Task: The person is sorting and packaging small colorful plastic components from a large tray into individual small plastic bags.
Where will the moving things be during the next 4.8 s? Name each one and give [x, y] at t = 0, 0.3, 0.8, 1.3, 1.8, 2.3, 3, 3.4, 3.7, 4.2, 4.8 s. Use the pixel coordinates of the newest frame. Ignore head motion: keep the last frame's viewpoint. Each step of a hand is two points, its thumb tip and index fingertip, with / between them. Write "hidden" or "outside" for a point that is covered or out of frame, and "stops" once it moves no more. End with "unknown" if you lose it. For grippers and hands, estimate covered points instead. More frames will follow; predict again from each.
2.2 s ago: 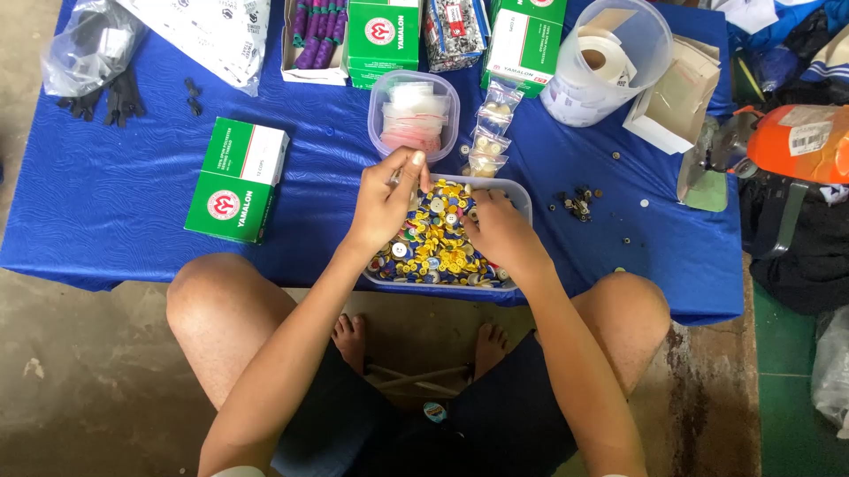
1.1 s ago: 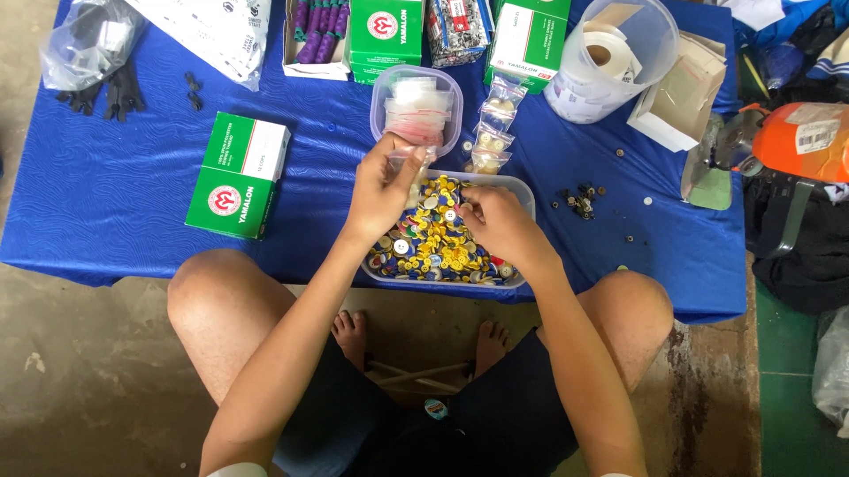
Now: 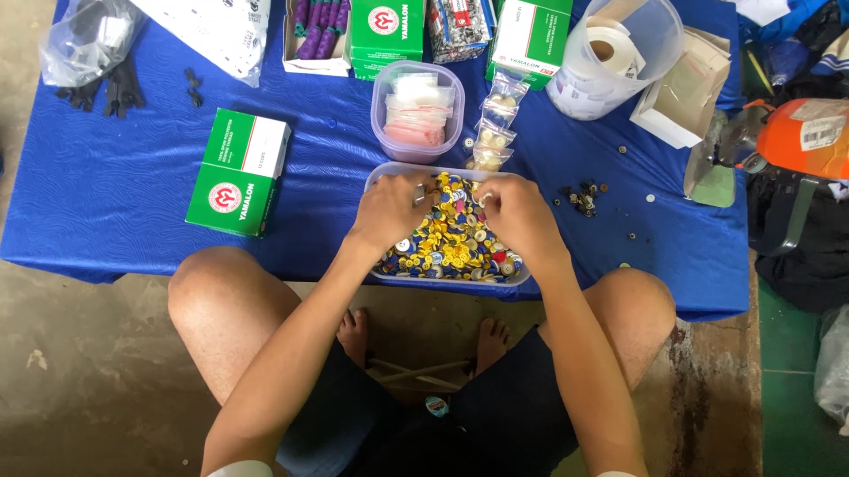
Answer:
small clear bag of cream buttons: [421, 193] [422, 190] [424, 186] [420, 182] [424, 175] [434, 195] [434, 192] [437, 186] [437, 182] [442, 182] [534, 132]
left hand: [434, 196]/[435, 189] [434, 191]/[436, 184] [438, 193]/[440, 188] [441, 188]/[443, 185] [456, 178]/[455, 168] [458, 196]/[459, 188] [461, 198]/[461, 182] [461, 190]/[462, 187] [460, 188]/[464, 179] [467, 188]/[475, 173] [434, 165]/[439, 161]
right hand: [487, 199]/[478, 196] [475, 203]/[472, 195] [460, 199]/[465, 190] [476, 194]/[471, 185] [466, 178]/[462, 170] [450, 188]/[435, 182] [442, 194]/[435, 193] [451, 187]/[451, 181] [458, 181]/[452, 177] [465, 177]/[465, 172] [561, 125]/[562, 128]

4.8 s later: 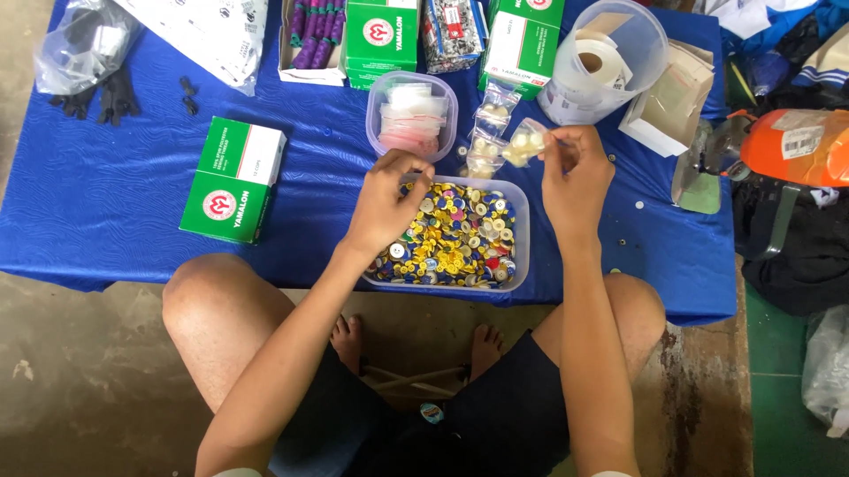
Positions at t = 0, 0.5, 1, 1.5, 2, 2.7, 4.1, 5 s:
small clear bag of cream buttons: [525, 142] [522, 130] [448, 170] stops
small clear zip bag for yellow buttons: hidden hidden hidden hidden hidden [417, 116] [421, 103] [442, 165]
left hand: [428, 174]/[433, 169] [437, 184]/[437, 184] [435, 191]/[433, 189] [436, 174]/[428, 140] [429, 161]/[419, 152] [410, 148]/[413, 145] [410, 135]/[415, 130] [412, 145]/[414, 152]
right hand: [552, 135]/[553, 138] [538, 134]/[539, 136] [461, 168]/[461, 165] [477, 175]/[484, 163] [471, 178]/[473, 178] [433, 210]/[431, 210] [445, 189]/[444, 188] [453, 178]/[464, 180]

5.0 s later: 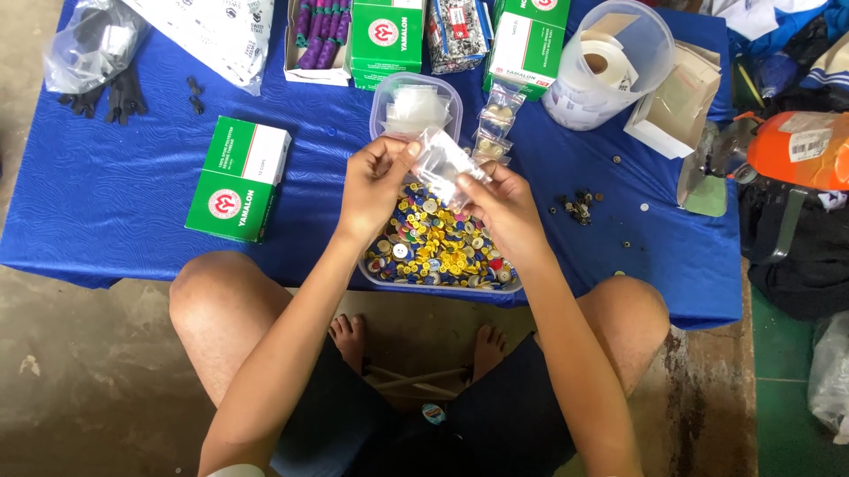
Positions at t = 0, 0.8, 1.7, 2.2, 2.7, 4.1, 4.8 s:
small clear zip bag for yellow buttons: [447, 166] [442, 174] [447, 170] [429, 198] [444, 194] hidden hidden
left hand: [417, 146]/[419, 152] [452, 196]/[459, 190] [431, 167]/[423, 176] [449, 203]/[454, 194] [453, 196]/[455, 190] [439, 187]/[435, 213] [440, 198]/[433, 216]
right hand: [457, 178]/[468, 181] [456, 181]/[465, 179] [481, 176]/[473, 157] [457, 211]/[448, 204] [464, 205]/[455, 198] [447, 277]/[455, 254] [458, 248]/[455, 249]

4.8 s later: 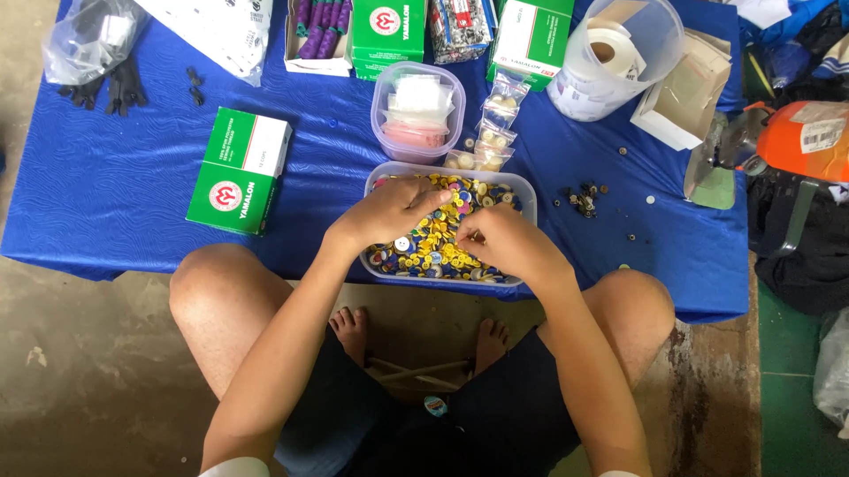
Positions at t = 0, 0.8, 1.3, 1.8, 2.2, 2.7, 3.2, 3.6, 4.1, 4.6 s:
small clear zip bag for yellow buttons: hidden hidden [430, 200] [429, 185] [430, 182] [428, 177] [424, 169] [429, 178] [427, 169] [436, 184]
pinch of yellow and blue buttons: hidden hidden hidden [453, 193] [455, 191] [455, 187] [454, 187] [453, 182] [462, 174] [463, 191]
left hand: [442, 190]/[434, 208] [442, 192]/[431, 207] [457, 205]/[444, 207] [443, 198]/[449, 193] [439, 194]/[448, 188] [446, 194]/[452, 179] [439, 192]/[442, 182] [451, 196]/[452, 176] [456, 190]/[455, 174] [444, 188]/[460, 181]
right hand: [459, 241]/[457, 242] [456, 267]/[448, 242] [447, 249]/[439, 241] [452, 209]/[450, 193] [451, 208]/[449, 190] [464, 190]/[453, 183] [457, 193]/[454, 180] [452, 190]/[452, 177] [451, 184]/[458, 172] [458, 177]/[457, 167]

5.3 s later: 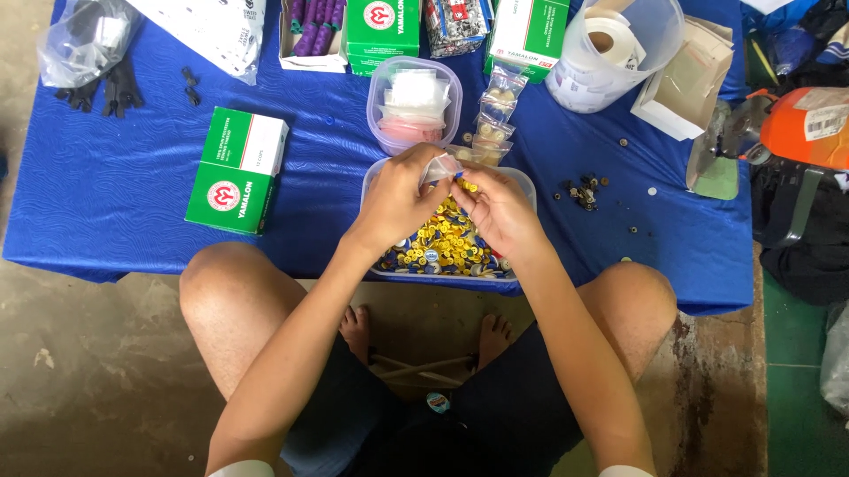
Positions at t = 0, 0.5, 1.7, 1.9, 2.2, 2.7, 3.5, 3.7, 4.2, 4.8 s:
small clear zip bag for yellow buttons: [440, 170] [448, 167] [449, 175] [462, 177] [462, 186] [459, 180] [450, 180] [453, 178] [467, 181] [397, 146]
pinch of yellow and blue buttons: [466, 184] [469, 186] [489, 171] [493, 170] [499, 170] [483, 178] [476, 174] [478, 174] hidden hidden
left hand: [446, 179]/[454, 165] [460, 179]/[462, 167] [463, 175]/[475, 177] [466, 160]/[478, 176] [480, 194]/[482, 174] [474, 196]/[468, 168] [471, 184]/[466, 169] [473, 185]/[467, 166] [482, 183]/[479, 156] [379, 101]/[419, 106]
right hand: [463, 170]/[456, 163] [465, 169]/[460, 165] [491, 170]/[472, 152] [494, 170]/[478, 154] [503, 171]/[480, 153] [491, 185]/[477, 153] [482, 182]/[472, 157] [485, 180]/[474, 155] [491, 174]/[479, 154] [451, 238]/[446, 226]

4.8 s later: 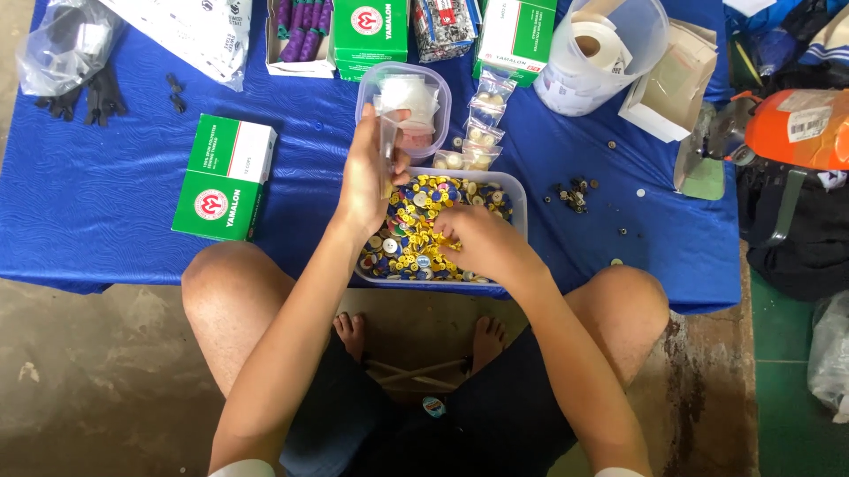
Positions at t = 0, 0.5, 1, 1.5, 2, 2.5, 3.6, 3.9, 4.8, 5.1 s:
small clear zip bag for yellow buttons: [387, 152] [401, 163] [424, 163] [444, 178] [444, 187] [443, 186] [450, 193] [448, 196] [450, 193] [422, 164]
pinch of yellow buttons: hidden hidden [449, 207] [485, 171] [473, 174] [469, 182] [482, 177] [476, 183] hidden hidden
left hand: [368, 109]/[409, 112] [404, 123]/[411, 115] [437, 168]/[446, 159] [456, 194]/[464, 154] [462, 204]/[468, 165] [457, 203]/[468, 163] [468, 210]/[475, 172] [468, 212]/[476, 176] [468, 211]/[479, 172] [441, 149]/[435, 133]
right hand: [444, 243]/[438, 231] [435, 264]/[438, 235] [447, 216]/[439, 199] [477, 174]/[479, 159] [469, 182]/[465, 162] [472, 188]/[460, 171] [470, 181]/[473, 167] [468, 190]/[479, 180] [477, 173]/[471, 168] [492, 170]/[486, 169]

